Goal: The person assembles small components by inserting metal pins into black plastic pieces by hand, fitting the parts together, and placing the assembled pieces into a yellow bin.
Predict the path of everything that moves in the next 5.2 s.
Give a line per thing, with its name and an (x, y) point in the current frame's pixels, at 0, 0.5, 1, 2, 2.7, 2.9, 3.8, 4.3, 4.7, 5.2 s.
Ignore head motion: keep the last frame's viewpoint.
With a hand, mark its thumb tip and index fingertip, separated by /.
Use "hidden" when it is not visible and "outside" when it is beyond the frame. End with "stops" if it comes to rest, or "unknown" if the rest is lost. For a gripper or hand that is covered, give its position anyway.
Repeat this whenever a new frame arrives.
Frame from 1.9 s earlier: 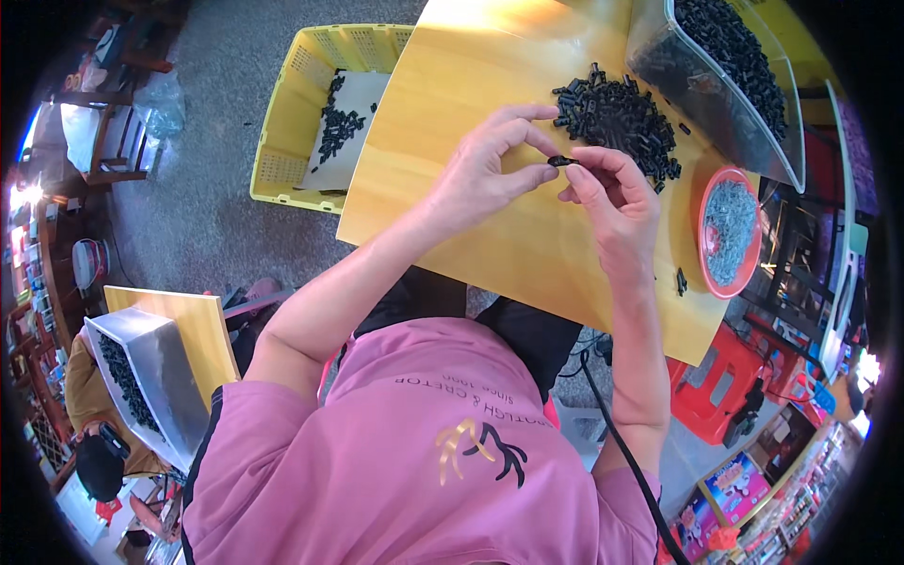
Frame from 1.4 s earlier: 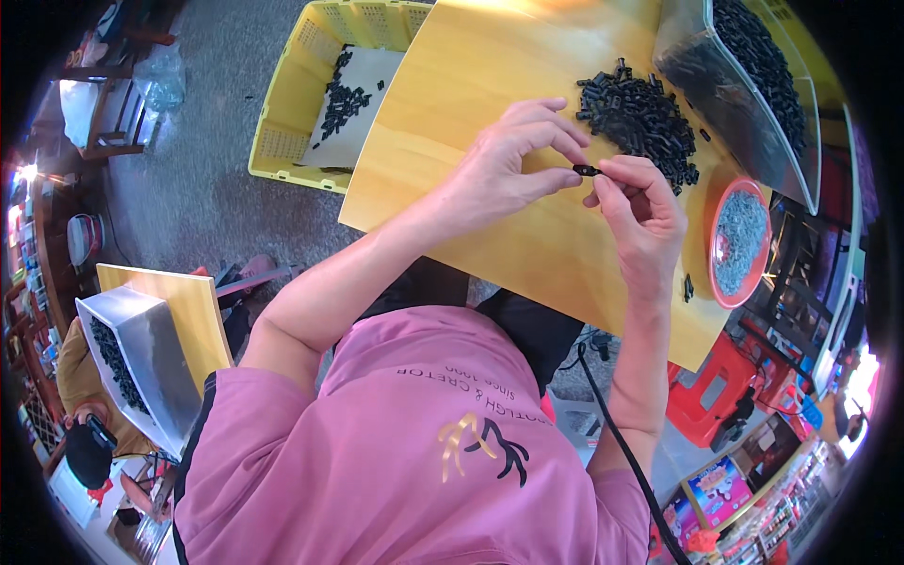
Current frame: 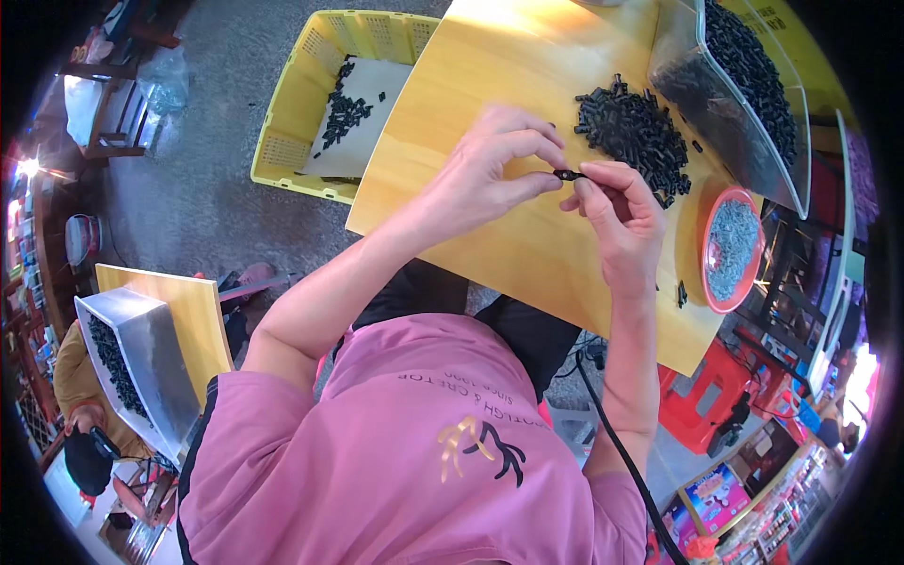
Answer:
black plastic clip assembly: (568, 175) (606, 206) (617, 233) (614, 251) (616, 271) (616, 270) (624, 269) (627, 285) (623, 311) (623, 296)
left hand: (551, 183)/(558, 166) (589, 216)/(596, 193) (598, 244)/(606, 225) (596, 256)/(604, 240) (589, 276)/(604, 260) (587, 277)/(604, 259) (593, 274)/(607, 251) (609, 287)/(642, 276) (600, 303)/(634, 306) (603, 303)/(638, 293)
right hand: (584, 188)/(582, 171) (621, 229)/(625, 205) (629, 247)/(638, 231) (623, 270)/(635, 234) (639, 286)/(631, 275) (644, 276)/(628, 282) (673, 265)/(612, 261) (671, 278)/(600, 253) (659, 310)/(586, 295) (641, 298)/(604, 259)

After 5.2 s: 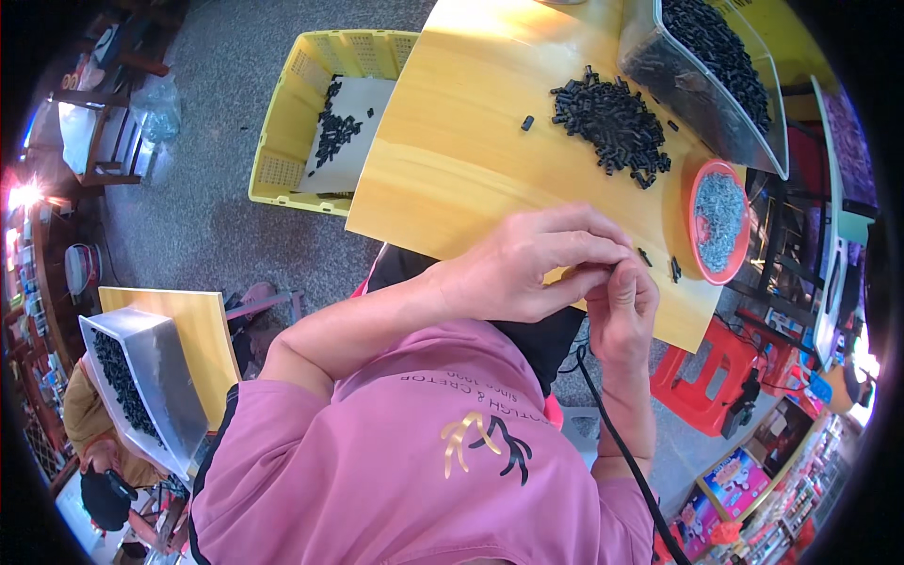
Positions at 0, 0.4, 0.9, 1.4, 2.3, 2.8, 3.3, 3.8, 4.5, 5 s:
black plastic clip assembly: (613, 264) (611, 254) (613, 266) (615, 265) (609, 270) (604, 267) (605, 273) (607, 272) (620, 277) (620, 295)
left hand: (595, 273)/(627, 257) (590, 275)/(622, 237) (594, 279)/(616, 242) (599, 286)/(613, 260) (592, 279)/(606, 253) (594, 283)/(594, 252) (595, 285)/(593, 260) (598, 285)/(599, 259) (610, 297)/(604, 275) (601, 312)/(606, 282)
right hand: (631, 266)/(592, 236) (635, 254)/(583, 248) (650, 265)/(576, 248) (648, 265)/(573, 263) (634, 265)/(609, 282) (636, 270)/(623, 268) (616, 277)/(621, 277) (630, 259)/(607, 286) (623, 266)/(622, 277) (593, 316)/(631, 289)

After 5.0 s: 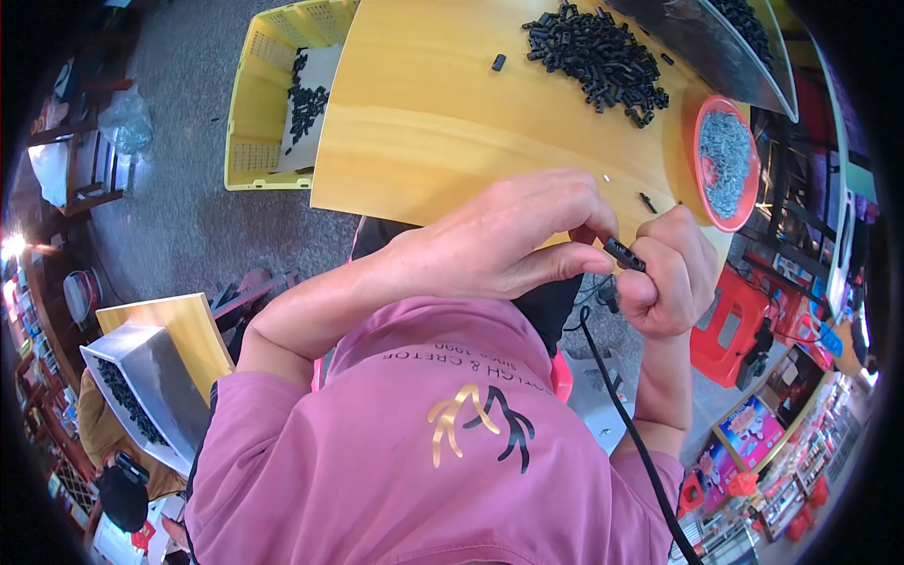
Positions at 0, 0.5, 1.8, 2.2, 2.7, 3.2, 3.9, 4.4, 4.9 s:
black plastic clip assembly: (623, 254) (615, 260) (633, 247) (641, 249) (634, 248) (621, 232) hidden hidden hidden
left hand: (602, 275)/(605, 238) (594, 276)/(601, 245) (608, 255)/(641, 224) (621, 253)/(647, 232) (614, 264)/(646, 236) (605, 249)/(633, 229) (402, 53)/(404, 32) (540, 124)/(540, 118) (554, 140)/(558, 133)
right hand: (592, 281)/(636, 245) (582, 286)/(632, 252) (670, 262)/(587, 222) (693, 266)/(588, 218) (675, 270)/(593, 233) (683, 257)/(579, 199) (612, 174)/(591, 160) (635, 154)/(622, 140) (605, 116)/(612, 108)

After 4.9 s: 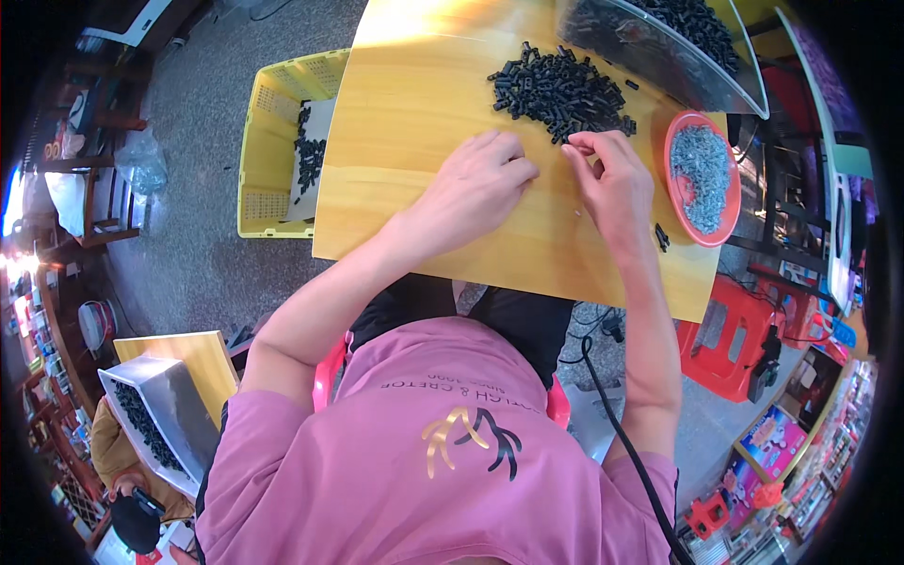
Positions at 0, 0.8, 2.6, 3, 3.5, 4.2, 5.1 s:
black plastic housing piece: hidden (553, 196) (587, 220) (587, 223) (587, 222) (586, 223) (585, 213)
left hand: (525, 183)/(528, 175) (544, 196)/(545, 179) (569, 226)/(573, 219) (567, 229)/(572, 218) (568, 228)/(572, 219) (568, 227)/(571, 221) (573, 216)/(574, 210)
right hand: (572, 153)/(579, 144) (567, 207)/(563, 185) (696, 195)/(700, 191) (691, 194)/(695, 193) (680, 180)/(682, 177) (686, 185)/(689, 182) (685, 178)/(688, 174)

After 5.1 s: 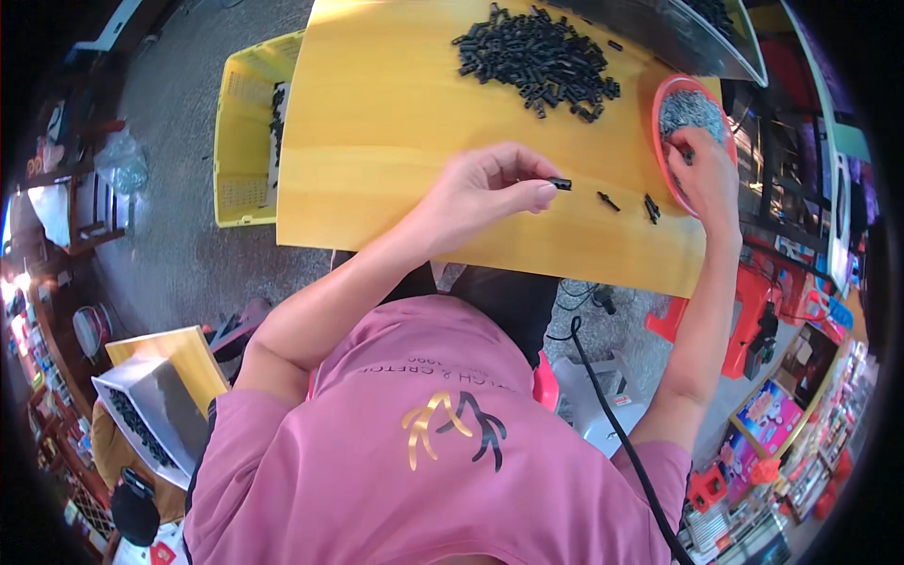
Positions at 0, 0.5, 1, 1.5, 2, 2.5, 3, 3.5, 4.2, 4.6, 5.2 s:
black plastic housing piece: (561, 184) (572, 189) (580, 204) (537, 198) (477, 169) (485, 175) (489, 174) (491, 174) (493, 173) (504, 167) (530, 187)
small metal pin: hidden (631, 173) (589, 203) hidden hidden hidden hidden hidden hidden hidden hidden
small black plastic piece: hidden hidden hidden hidden hidden hidden hidden (526, 113) (525, 137) (524, 154) (547, 190)
left hand: (549, 188)/(551, 181) (559, 193)/(566, 189) (560, 206)/(571, 199) (519, 204)/(530, 199) (456, 174)/(470, 165) (468, 181)/(481, 174) (474, 180)/(484, 173) unknown
right hand: (676, 147)/(679, 142) (649, 175)/(642, 158) (593, 215)/(596, 193) (636, 186)/(636, 172) (626, 187)/(632, 182) (613, 127)/(616, 120) (544, 120)/(543, 109) (550, 122)/(548, 110) (522, 132)/(525, 124) (533, 162)/(531, 143) (551, 203)/(554, 178)

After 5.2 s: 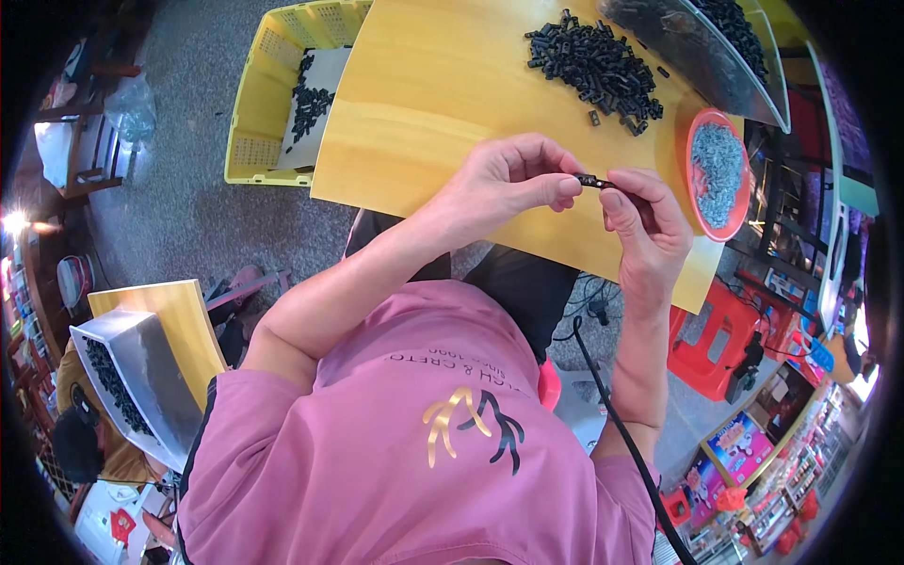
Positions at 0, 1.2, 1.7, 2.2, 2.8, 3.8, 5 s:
black plastic housing piece: (588, 179) (594, 196) (587, 200) (595, 195) (607, 214) (579, 202) hidden
small black plastic piece: (605, 185) (602, 199) (594, 203) (607, 199) (612, 219) (586, 206) hidden
small black plastic piece: (595, 117) (595, 117) (595, 117) (595, 117) (595, 117) (595, 117) (599, 137)
left hand: (573, 182)/(575, 175) (579, 200)/(584, 185) (575, 208)/(583, 194) (578, 204)/(584, 192) (590, 214)/(623, 199) (565, 208)/(588, 191) (537, 146)/(550, 121)
right hand: (605, 197)/(611, 175) (611, 212)/(614, 196) (604, 213)/(606, 199) (631, 202)/(621, 176) (635, 227)/(591, 200) (593, 215)/(566, 198) (600, 146)/(597, 142)

